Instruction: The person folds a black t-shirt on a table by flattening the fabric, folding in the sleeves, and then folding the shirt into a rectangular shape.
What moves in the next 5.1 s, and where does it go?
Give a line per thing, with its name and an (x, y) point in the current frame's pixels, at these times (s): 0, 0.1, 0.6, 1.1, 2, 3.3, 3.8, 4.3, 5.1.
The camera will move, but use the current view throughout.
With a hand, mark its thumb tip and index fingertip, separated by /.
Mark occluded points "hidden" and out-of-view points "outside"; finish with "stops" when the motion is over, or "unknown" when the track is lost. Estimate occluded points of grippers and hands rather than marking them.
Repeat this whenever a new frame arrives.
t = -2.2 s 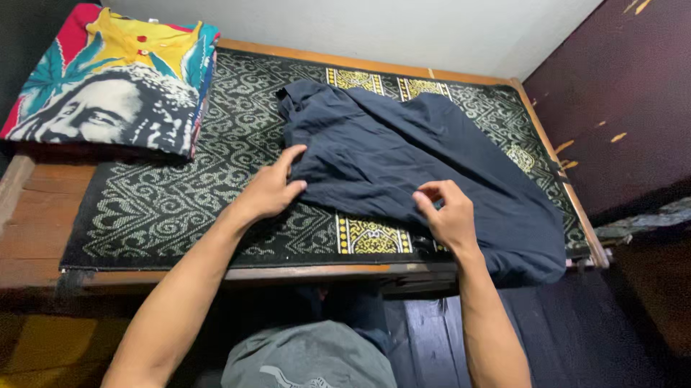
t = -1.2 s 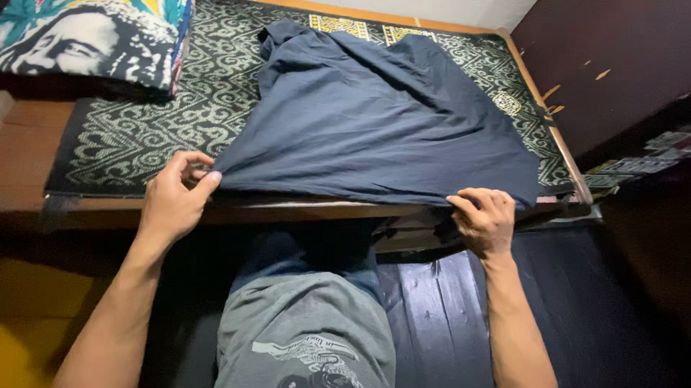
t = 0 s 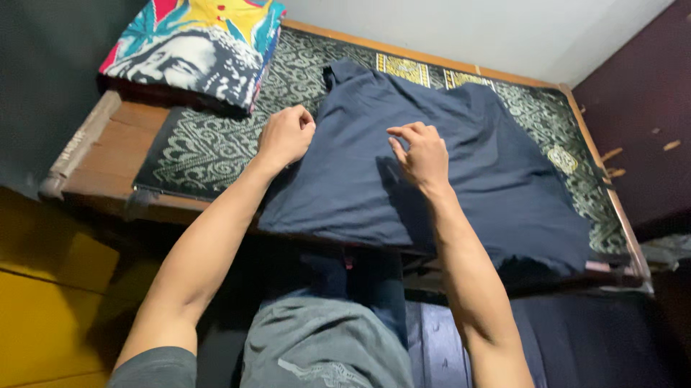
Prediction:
black t-shirt: (416, 183) (416, 183) (421, 176) (413, 162) (407, 173) (407, 169) (413, 163) (407, 167) (396, 174)
left hand: (311, 122)/(309, 124) (307, 111)/(306, 112) (308, 92)/(310, 93) (323, 91)/(310, 90) (320, 60)/(310, 59) (305, 71)/(295, 62) (295, 132)/(281, 134) (289, 146)/(267, 120) (339, 135)/(336, 118)
right hand: (390, 140)/(390, 131) (378, 123)/(378, 116) (322, 71)/(329, 60) (327, 14)/(329, 16) (360, 72)/(364, 66) (347, 77)/(346, 72) (296, 90)/(297, 89) (287, 82)/(289, 82) (357, 114)/(354, 104)

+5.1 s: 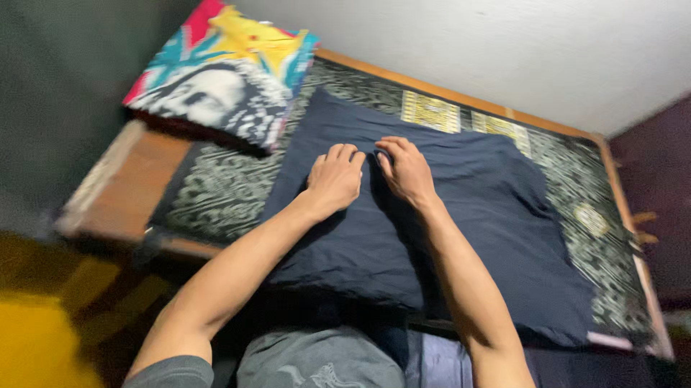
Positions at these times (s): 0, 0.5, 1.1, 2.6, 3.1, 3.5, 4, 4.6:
black t-shirt: (416, 221) (397, 227) (402, 226) (418, 229) (413, 233) (412, 235) (394, 226) (399, 217)
left hand: (359, 178)/(359, 160) (448, 205)/(450, 179) (507, 168)/(506, 158) (508, 192)/(503, 182) (500, 157)/(499, 145) (504, 132)/(501, 138) (458, 146)/(452, 137) (473, 133)/(461, 132)
right hand: (381, 157)/(378, 147) (521, 206)/(528, 199) (518, 204)/(523, 202) (573, 174)/(576, 171) (548, 197)/(563, 176) (574, 158)/(569, 154) (563, 182)/(563, 186) (549, 171)/(550, 182)

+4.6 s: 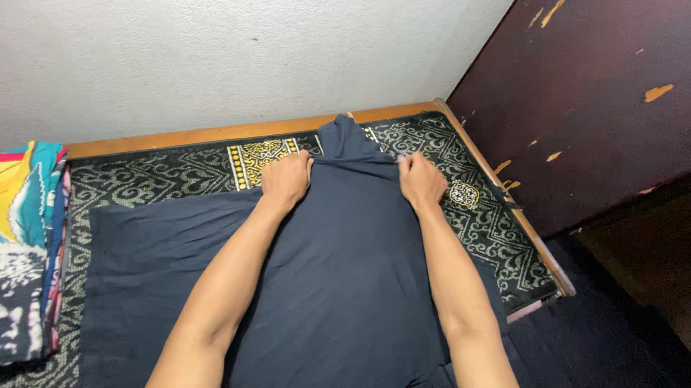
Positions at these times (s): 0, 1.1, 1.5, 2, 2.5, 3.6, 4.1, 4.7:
black t-shirt: (286, 286) (293, 294) (285, 295) (276, 290) (285, 296) (295, 293) (309, 285) (308, 279)
left hand: (313, 160)/(302, 162) (381, 178)/(394, 175) (401, 169)/(393, 160) (412, 184)/(404, 165) (411, 164)/(426, 163) (388, 245)/(379, 210) (345, 159)/(316, 166) (349, 146)/(335, 134)
right hand: (402, 159)/(410, 165) (401, 200)/(396, 183) (426, 195)/(427, 191) (471, 253)/(480, 263) (505, 270)/(507, 284) (405, 236)/(412, 212) (392, 146)/(407, 157) (393, 133)/(403, 131)

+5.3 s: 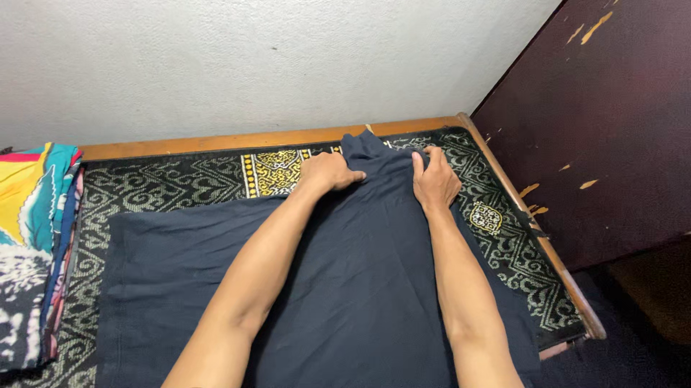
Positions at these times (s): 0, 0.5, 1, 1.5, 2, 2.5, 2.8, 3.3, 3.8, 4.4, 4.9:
left hand: (363, 173)/(340, 171) (353, 173)/(338, 164) (337, 184)/(344, 176) (351, 166)/(336, 159) (349, 143)/(342, 113) (365, 185)/(349, 176) (362, 166)/(350, 156) (359, 169)/(351, 154) (365, 171)/(344, 178) (351, 173)/(336, 173) (356, 163)/(348, 159)
right hand: (415, 156)/(427, 153) (423, 164)/(422, 161) (419, 177)/(414, 171) (386, 167)/(395, 175) (382, 146)/(391, 113) (401, 171)/(410, 173) (425, 153)/(432, 154) (412, 168)/(424, 174) (431, 148)/(442, 160) (438, 161)/(445, 164) (428, 160)/(434, 164)

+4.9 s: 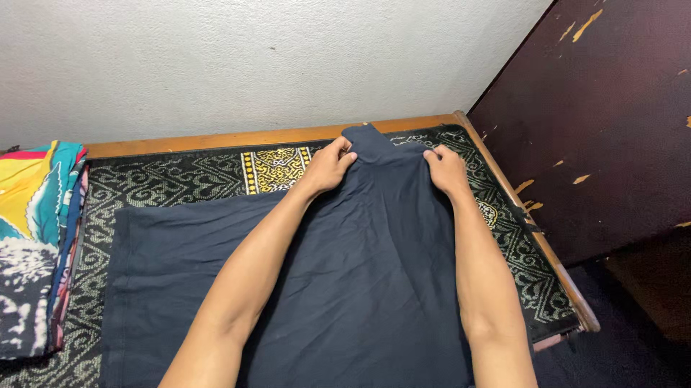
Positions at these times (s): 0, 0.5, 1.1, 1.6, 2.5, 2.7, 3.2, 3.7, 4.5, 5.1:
left hand: (354, 155)/(347, 152) (350, 158)/(341, 154) (352, 162)/(343, 157) (350, 158)/(342, 154) (325, 161)/(322, 159) (383, 204)/(391, 181) (359, 206)/(346, 177) (247, 195)/(239, 190) (177, 233)/(159, 219) (135, 197)/(137, 193)
right hand: (425, 151)/(432, 156) (419, 146)/(424, 147) (420, 155)/(422, 156) (426, 147)/(429, 146) (421, 149)/(432, 146) (407, 185)/(403, 173) (426, 183)/(442, 160) (353, 165)/(347, 155) (341, 160)/(338, 151) (335, 154)/(340, 152)

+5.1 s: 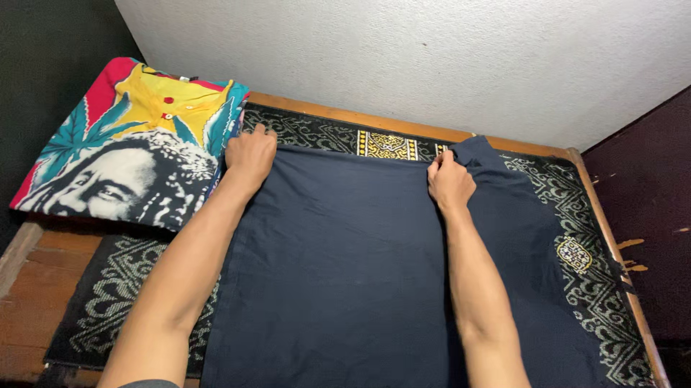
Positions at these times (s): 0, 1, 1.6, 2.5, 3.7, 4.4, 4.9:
left hand: (266, 144)/(267, 141) (311, 176)/(294, 147) (427, 165)/(419, 157) (291, 139)/(274, 134) (276, 190)/(264, 167) (444, 211)/(456, 189) (406, 191)/(398, 163)
right hand: (436, 161)/(440, 161) (434, 161)/(437, 160) (442, 156)/(446, 153) (443, 156)/(446, 155) (411, 194)/(415, 177) (471, 189)/(467, 180) (456, 191)/(456, 176)

